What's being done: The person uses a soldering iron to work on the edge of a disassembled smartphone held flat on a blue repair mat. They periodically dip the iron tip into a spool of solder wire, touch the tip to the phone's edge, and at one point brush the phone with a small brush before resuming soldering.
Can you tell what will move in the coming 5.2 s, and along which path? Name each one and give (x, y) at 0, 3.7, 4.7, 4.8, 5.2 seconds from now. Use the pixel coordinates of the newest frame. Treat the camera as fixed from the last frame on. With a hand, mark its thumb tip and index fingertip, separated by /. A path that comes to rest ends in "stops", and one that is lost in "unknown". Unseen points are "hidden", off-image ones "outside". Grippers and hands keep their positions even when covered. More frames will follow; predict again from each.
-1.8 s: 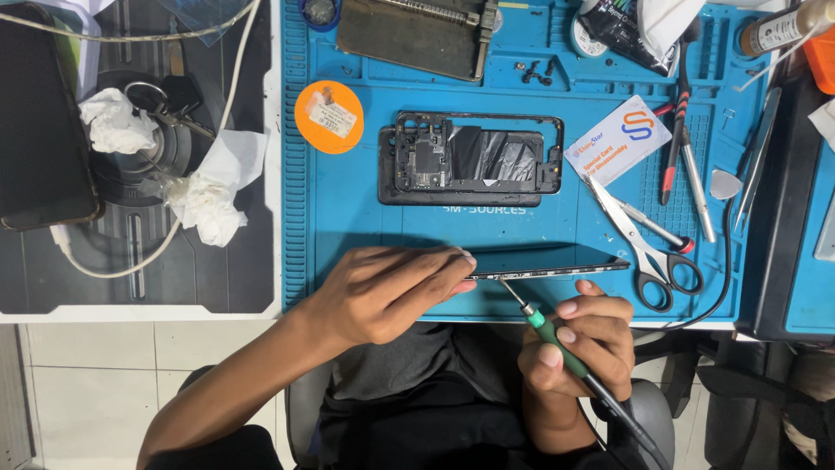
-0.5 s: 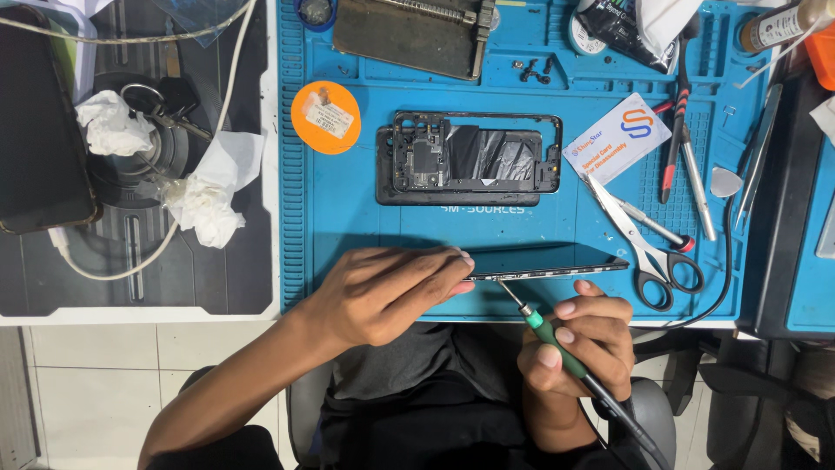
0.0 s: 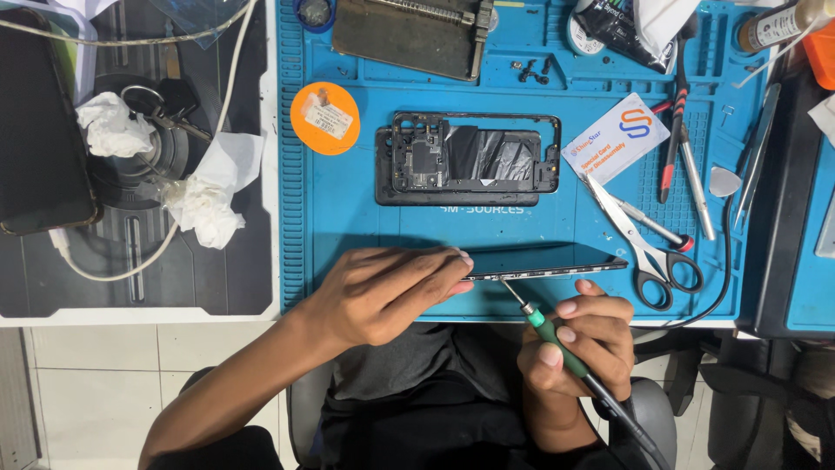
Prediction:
disassembled smartphone body: (510, 274) (517, 259) stops
small black and red brush: (676, 128) (676, 128) (754, 60) outside hidden
left hand: (466, 280)/(464, 255) (473, 267)/(472, 249) stops
right hand: (550, 345)/(571, 337) outside (716, 61)/(756, 42) outside outside

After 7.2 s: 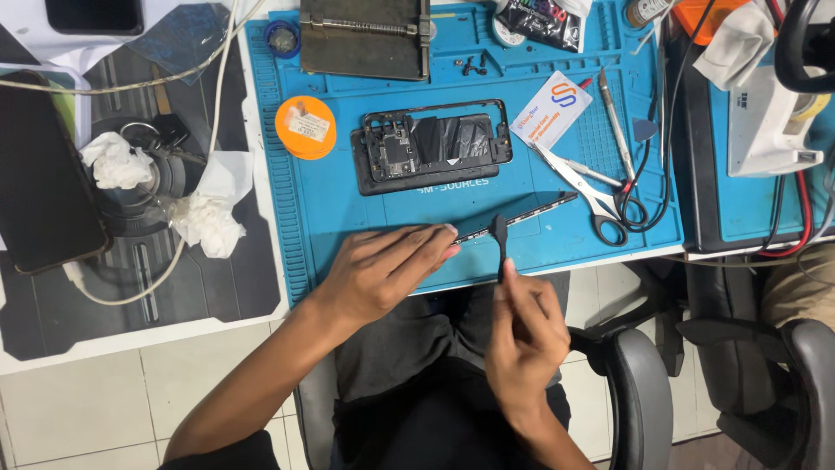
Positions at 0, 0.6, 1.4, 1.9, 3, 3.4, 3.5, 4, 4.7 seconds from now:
disassembled smartphone body: (485, 231) (485, 230) (486, 225) (486, 223) (544, 208) (549, 215) (544, 212) (549, 213) (556, 212)
small black and red brush: (506, 285) (506, 285) (504, 287) (495, 291) (621, 295) (611, 301) (601, 300) (612, 292) (617, 292)
left hand: (451, 250)/(448, 229) (450, 250)/(448, 230) (450, 245)/(444, 227) (456, 243)/(449, 223) (488, 236)/(508, 201) (491, 242)/(510, 201) (488, 241)/(505, 199) (488, 240)/(503, 199) (499, 236)/(516, 200)
right hand: (492, 294)/(498, 265) (493, 297)/(499, 267) (497, 297)/(500, 266) (494, 298)/(496, 264) (588, 286)/(608, 271) (597, 294)/(601, 282) (596, 295)/(596, 284) (603, 292)/(598, 279) (621, 289)/(622, 277)

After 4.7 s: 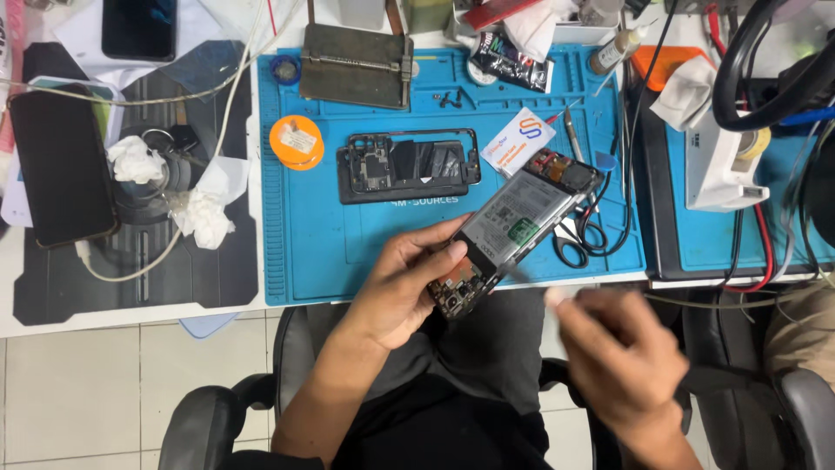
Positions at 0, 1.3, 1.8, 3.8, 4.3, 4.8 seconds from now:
disassembled smartphone body: (515, 231) (529, 246) (528, 242) (453, 229) stops
small black and red brush: (558, 303) (559, 327) (620, 289) (560, 148) stops
red padded pouch: (501, 10) (501, 10) hidden hidden (527, 36) (527, 36)
left hand: (460, 249)/(482, 219) (464, 263)/(485, 229) (468, 262)/(494, 234) (426, 242)/(423, 227) stops
right hand: (573, 306)/(567, 290) (583, 335)/(573, 309) (648, 299)/(623, 280) unknown

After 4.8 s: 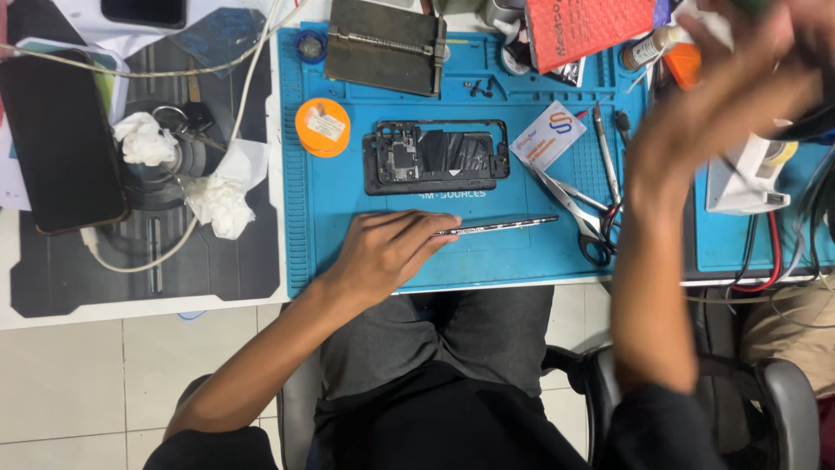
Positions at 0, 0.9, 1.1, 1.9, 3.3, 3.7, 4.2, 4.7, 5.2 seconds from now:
right hand: outside (530, 285)/(546, 276) (520, 290)/(541, 278) stops

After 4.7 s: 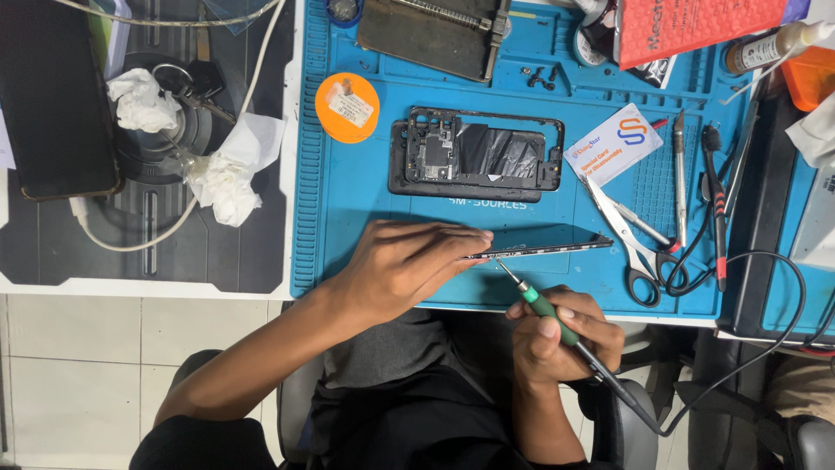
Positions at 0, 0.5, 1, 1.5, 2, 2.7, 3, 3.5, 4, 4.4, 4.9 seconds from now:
green-handled soldering iron: (562, 329) (559, 327) (558, 326) (558, 328) (580, 355) (592, 369) (603, 320) (596, 319) (541, 331) stops
right hand: (546, 323)/(574, 311) (542, 321)/(572, 310) (541, 320)/(572, 309) (541, 321)/(570, 310) (540, 334)/(576, 340) (553, 352)/(593, 355) (602, 324)/(601, 298) (582, 321)/(589, 291) (517, 313)/(538, 308) stops

